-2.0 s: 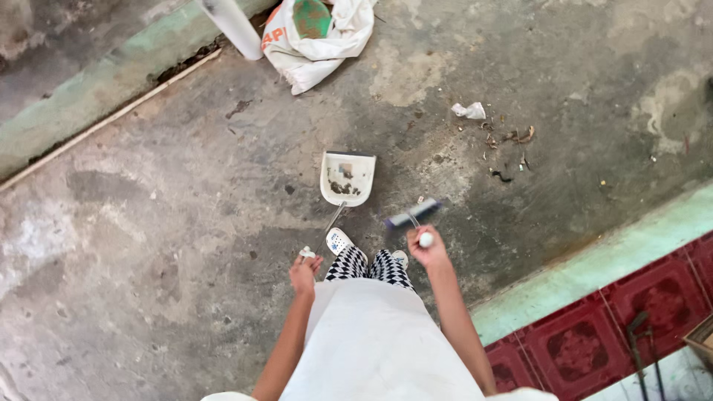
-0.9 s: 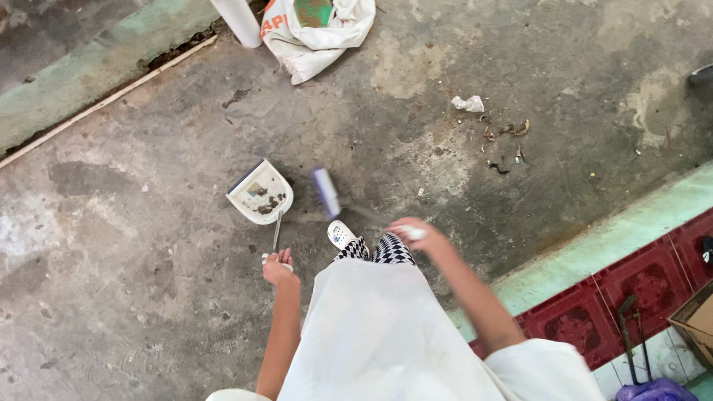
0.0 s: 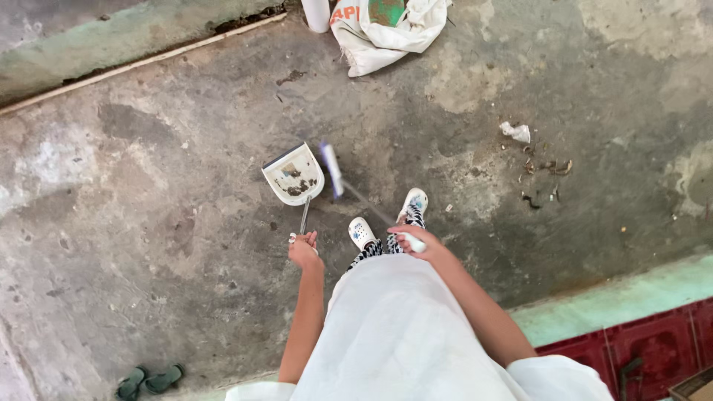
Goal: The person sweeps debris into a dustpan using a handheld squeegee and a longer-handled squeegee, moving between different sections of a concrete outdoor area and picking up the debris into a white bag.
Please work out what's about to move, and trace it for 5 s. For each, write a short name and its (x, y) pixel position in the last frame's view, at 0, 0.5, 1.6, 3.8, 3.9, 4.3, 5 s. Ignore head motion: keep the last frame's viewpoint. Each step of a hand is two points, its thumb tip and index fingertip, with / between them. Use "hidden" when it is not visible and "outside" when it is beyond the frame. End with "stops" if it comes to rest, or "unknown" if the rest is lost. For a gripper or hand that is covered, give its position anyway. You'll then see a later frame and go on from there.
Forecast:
white long-handled dustpan: (295, 177) (308, 177) (298, 180) (300, 236) (298, 234) (297, 227) (305, 193)
purple and white broom: (332, 169) (450, 131) (463, 94) hidden (310, 174) (312, 173) (400, 108)
left hand: (303, 234)/(302, 232) (296, 241)/(297, 236) (309, 238)/(314, 238) (338, 262)/(336, 258) (337, 261)/(335, 257) (342, 254)/(340, 252) (338, 234)/(344, 238)
right hand: (396, 228)/(388, 229) (470, 177)/(469, 179) (486, 137)/(486, 141) unknown

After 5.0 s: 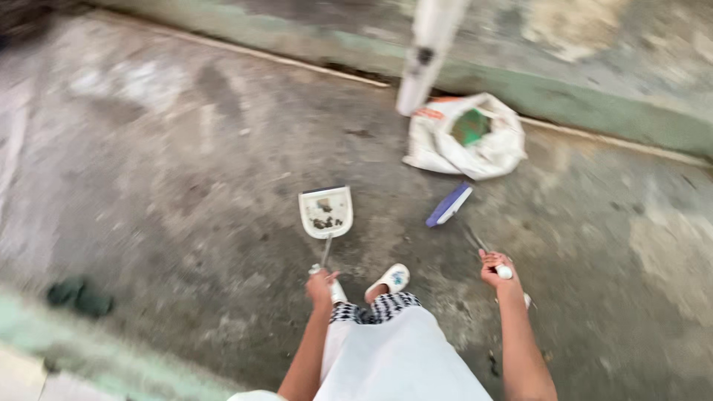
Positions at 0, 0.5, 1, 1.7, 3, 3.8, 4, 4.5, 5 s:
white long-handled dustpan: (326, 214) (407, 192) (461, 178) (499, 188) (516, 224) (544, 249) (550, 246) (566, 266) (590, 279)
purple and white broom: (450, 205) (564, 234) (504, 224) (540, 220) (562, 317) (494, 332) (572, 324) outside (554, 364)
crumpled white paper scrap: (535, 317) (535, 317) (535, 317) (535, 317) (535, 317) (535, 317) (591, 310) outside outside
dry twigs and leaf debris: (562, 363) (562, 363) (562, 363) (562, 363) (562, 363) (562, 363) (616, 360) (631, 285) (631, 285)
left hand: (326, 266)/(329, 273) (363, 253)/(365, 251) (395, 225)/(395, 221) (416, 187)/(417, 190) (462, 179)/(461, 182) (514, 211)/(511, 213) (528, 211)/(525, 213) (559, 221)/(554, 220) (587, 241)/(579, 241)
right hand: (490, 250)/(477, 246) (507, 298)/(505, 292) (528, 292)/(513, 282) (478, 303)/(473, 291) (461, 291)/(457, 292) (471, 291)/(476, 292) (494, 301)/(495, 296) (424, 345)/(420, 340) (513, 320)/(511, 319)

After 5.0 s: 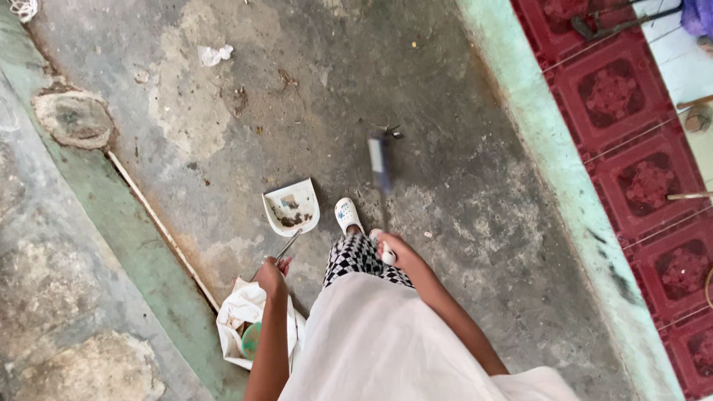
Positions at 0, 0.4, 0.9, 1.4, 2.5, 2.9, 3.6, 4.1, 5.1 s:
white long-handled dustpan: (292, 209) (285, 188) (275, 144) (266, 138) (256, 164) (267, 152) (264, 134) (240, 125) (239, 114)
purple and white broom: (379, 163) (344, 104) (421, 145) (292, 78) (321, 102) (322, 78) outside (394, 62) (306, 48)
left hand: (272, 256)/(277, 257) (259, 237)/(264, 239) (245, 212)/(249, 211) (241, 197)/(246, 196) (242, 235)/(238, 231) (253, 208)/(249, 203) (223, 165)/(230, 167) (199, 164)/(208, 166) (206, 168)/(207, 166)
right hand: (377, 234)/(378, 235) (397, 217)/(390, 214) (384, 212)/(384, 191) (361, 176)/(354, 175) (339, 162)/(347, 169) (353, 173)/(351, 172) (371, 125)/(371, 129) (369, 149)/(370, 153) (339, 169)/(339, 174)

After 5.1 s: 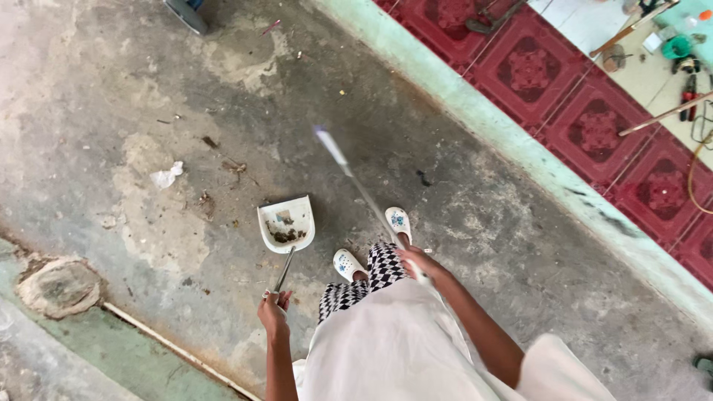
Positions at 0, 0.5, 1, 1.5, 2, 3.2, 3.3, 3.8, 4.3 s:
white long-handled dustpan: (286, 226) (297, 171) (308, 170) (308, 182) (317, 194) (373, 145) (376, 139) (376, 103) (363, 80)
purple and white broom: (332, 148) (499, 156) (395, 137) (434, 106) (375, 118) (453, 13) (498, 1) outside outside
left hand: (275, 290)/(273, 286) (277, 227)/(279, 226) (296, 233)/(300, 237) (304, 246)/(306, 247) (316, 257)/(314, 257) (369, 194)/(363, 198) (375, 192)/(369, 196) (386, 157)/(381, 157) (389, 132)/(382, 139)
right hand: (397, 251)/(397, 254) (468, 222)/(468, 226) (391, 180)/(395, 186) (482, 193)/(473, 194) (410, 177)/(410, 179) (507, 86)/(525, 88) (511, 79)/(521, 80) (477, 8)/(470, 14) (455, 2)/outside

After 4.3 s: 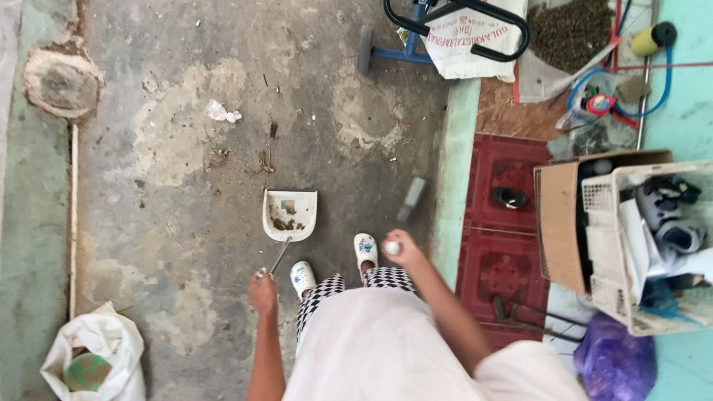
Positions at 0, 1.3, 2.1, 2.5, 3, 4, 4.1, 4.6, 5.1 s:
white long-handled dustpan: (290, 216) (282, 208) (288, 206) (287, 207) (283, 214) (276, 237) (278, 236) (281, 242) (278, 307)
purple and white broom: (412, 198) (382, 120) (381, 84) (385, 65) (380, 86) (347, 128) (355, 167) (258, 128) (310, 271)
left hand: (267, 272)/(260, 269) (270, 264)/(267, 266) (298, 259)/(292, 265) (313, 263)/(305, 268) (319, 260)/(309, 266) (326, 256)/(328, 263) (331, 254)/(331, 260) (353, 271)/(344, 275) (360, 308)/(357, 308)
right hand: (387, 233)/(388, 230) (442, 175)/(438, 175) (456, 109)/(452, 110) (394, 123)/(397, 123) (445, 129)/(452, 128) (403, 151)/(409, 146) (385, 148)/(389, 144) (349, 168)/(356, 163) (369, 211)/(370, 218)

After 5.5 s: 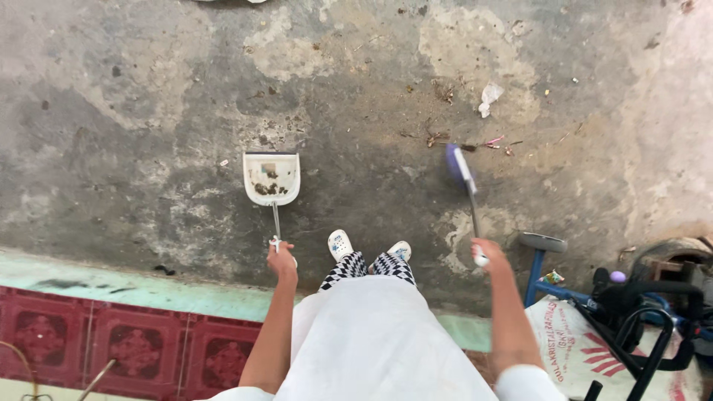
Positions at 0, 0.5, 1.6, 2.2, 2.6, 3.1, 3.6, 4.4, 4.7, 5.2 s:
white long-handled dustpan: (272, 179) (265, 188) (288, 142) (288, 135) (295, 138) (243, 110) (231, 94) (235, 95) (237, 77) (243, 28)
purple and white broom: (460, 167) (340, 139) (410, 79) (391, 108) (492, 70) (282, 78) (378, 60) (259, 51) (348, 25) outside
crumpled white paper scrap: (489, 99) (489, 99) (489, 99) (489, 99) (508, 91) (497, 84) stops
dry twigs and leaf debris: (439, 125) (439, 125) (439, 125) (439, 125) (505, 119) (499, 114) stops
left hand: (284, 241)/(286, 240) (288, 228)/(288, 228) (293, 208)/(296, 207) (296, 210)/(300, 208) (293, 208)/(297, 207) (257, 171)/(259, 171) (242, 150)/(245, 154) (232, 145)/(237, 147) (233, 127)/(236, 129) (236, 82)/(242, 84)
right hand: (469, 235)/(473, 239) (390, 222)/(385, 220) (430, 167)/(429, 164) (462, 146)/(448, 152) (466, 135)/(469, 135) (349, 129)/(338, 132) (421, 97)/(417, 101) (325, 95)/(318, 100) (402, 66)/(390, 74) (397, 57)/(394, 55)

